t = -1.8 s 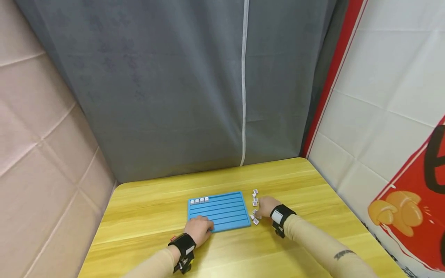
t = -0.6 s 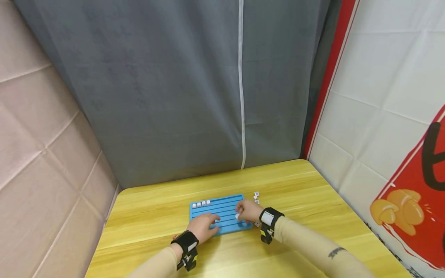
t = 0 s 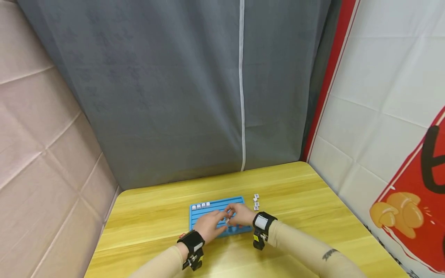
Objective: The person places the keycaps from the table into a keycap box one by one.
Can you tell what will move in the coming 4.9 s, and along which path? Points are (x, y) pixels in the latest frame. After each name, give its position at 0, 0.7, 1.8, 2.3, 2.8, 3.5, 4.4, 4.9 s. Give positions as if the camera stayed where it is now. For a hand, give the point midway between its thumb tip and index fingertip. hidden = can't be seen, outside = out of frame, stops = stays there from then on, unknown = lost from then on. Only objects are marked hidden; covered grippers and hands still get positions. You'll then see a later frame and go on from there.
small white keycap: (227, 221) (223, 217) hidden hidden hidden (212, 205) stops
left hand: (228, 225) (224, 220) (212, 204) (211, 205) (211, 204) (197, 242) (195, 244) (193, 243)
right hand: (225, 221) (228, 223) (249, 230) (248, 231) (248, 231) (255, 219) (257, 232) (257, 228)

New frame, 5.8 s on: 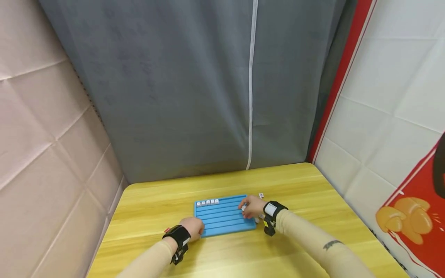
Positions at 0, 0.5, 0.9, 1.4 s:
small white keycap: (243, 208) (236, 206) (234, 205) (229, 200)
right hand: (241, 213) (235, 210) (233, 208) (228, 203)

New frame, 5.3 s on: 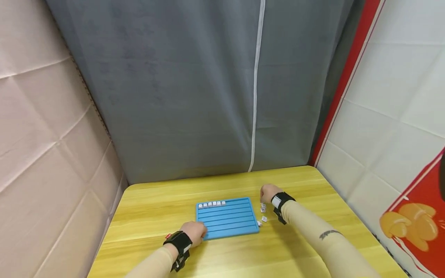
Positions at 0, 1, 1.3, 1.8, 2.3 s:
right hand: (263, 203) (262, 212) (261, 211) (253, 202) (242, 201)

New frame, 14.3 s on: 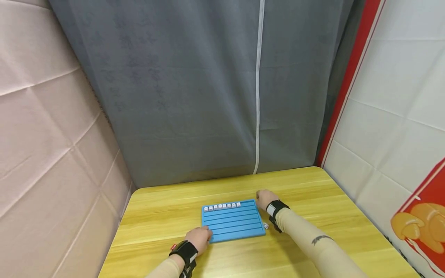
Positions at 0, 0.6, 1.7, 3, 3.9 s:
small white keycap: hidden (253, 196) (247, 201) stops
right hand: (257, 202) (250, 200) (246, 204) stops

